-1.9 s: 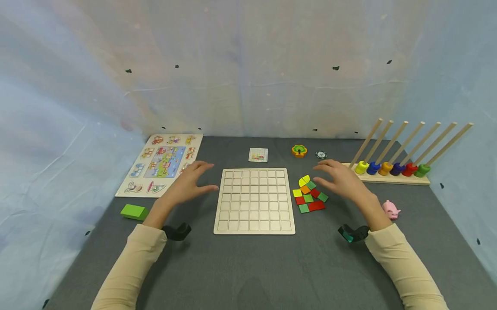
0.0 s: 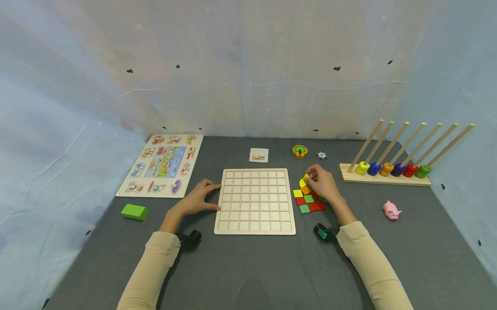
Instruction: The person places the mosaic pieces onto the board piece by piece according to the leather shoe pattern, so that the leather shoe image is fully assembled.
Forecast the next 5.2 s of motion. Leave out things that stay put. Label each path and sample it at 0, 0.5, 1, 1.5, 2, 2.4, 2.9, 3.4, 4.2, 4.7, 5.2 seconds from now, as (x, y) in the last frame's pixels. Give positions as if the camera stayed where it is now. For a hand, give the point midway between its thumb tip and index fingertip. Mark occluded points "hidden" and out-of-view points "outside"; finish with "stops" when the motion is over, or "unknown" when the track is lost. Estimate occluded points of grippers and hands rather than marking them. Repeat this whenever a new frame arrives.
yellow curved mosaic tile: (307, 177) (285, 177) (251, 191) (237, 196) stops
yellow curved mosaic tile: (302, 183) (302, 183) (302, 183) (302, 183) (302, 183) (302, 183) (302, 183) (302, 183) (302, 182) (285, 178) (257, 191)
right hand: (304, 176) (281, 177) (247, 189) (234, 192) (232, 195) (232, 197) (253, 189) (287, 181) (295, 182) (280, 180) (256, 191)

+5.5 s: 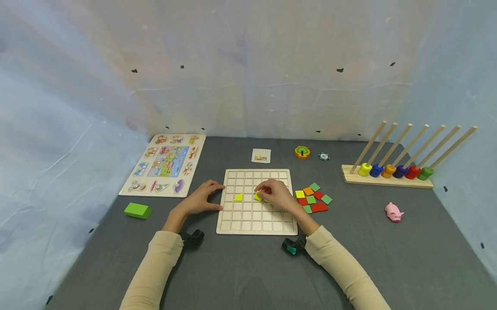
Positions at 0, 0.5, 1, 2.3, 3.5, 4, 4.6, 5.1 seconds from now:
orange square mosaic tile: (308, 191) (308, 191) (308, 191) (307, 191) (274, 190) (250, 197) (237, 206) (236, 206)
right hand: (254, 194) (252, 196) (265, 189) (304, 190) (270, 191) (246, 198) (235, 212) (234, 210)

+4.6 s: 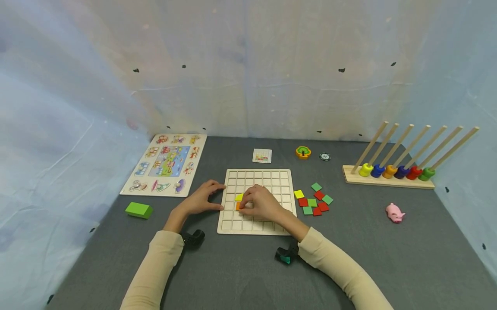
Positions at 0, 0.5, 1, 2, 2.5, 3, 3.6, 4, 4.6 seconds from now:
yellow square mosaic tile: (299, 194) (299, 194) (299, 194) (298, 194) (298, 194) (299, 195) (277, 189) (255, 201) (247, 207)
right hand: (236, 211) (235, 209) (236, 208) (279, 191) (292, 194) (296, 196) (275, 191) (253, 202) (246, 210)

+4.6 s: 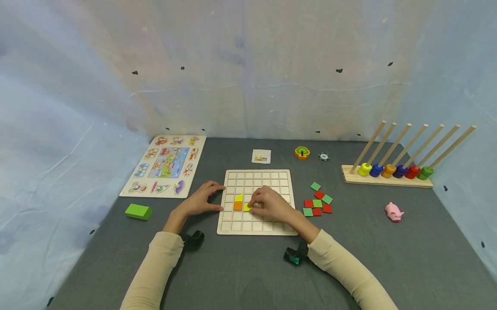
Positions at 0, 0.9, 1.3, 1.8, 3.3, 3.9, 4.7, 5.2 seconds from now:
green square mosaic tile: (315, 186) (315, 186) (315, 186) (315, 186) (265, 197) (238, 217) stops
right hand: (246, 210) (260, 194) (284, 188) (302, 185) (261, 198) (236, 220) (236, 214) (259, 200)

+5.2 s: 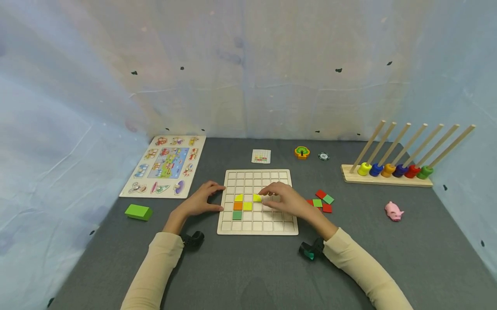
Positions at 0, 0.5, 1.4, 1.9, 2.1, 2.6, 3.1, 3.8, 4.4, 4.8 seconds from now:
red square mosaic tile: (310, 201) (309, 202) (308, 203) (306, 199) (306, 200) (282, 201) (251, 215) stops
right hand: (259, 200) (283, 195) (304, 204) (302, 200) (302, 200) (278, 203) (247, 218) (244, 219) (271, 200) (296, 196)

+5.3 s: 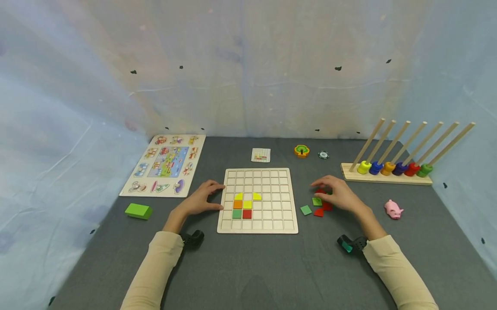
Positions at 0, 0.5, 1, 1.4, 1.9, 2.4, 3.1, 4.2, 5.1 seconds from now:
red square mosaic tile: (320, 192) (321, 191) (300, 193) (271, 206) (257, 216) stops
light green square mosaic tile: (317, 201) (317, 201) (317, 201) (317, 201) (317, 201) (317, 201) hidden (312, 198) (269, 215)
right hand: (312, 192) (317, 192) (295, 194) (267, 207) (253, 218) (253, 218) (275, 204) (306, 200) (265, 217)

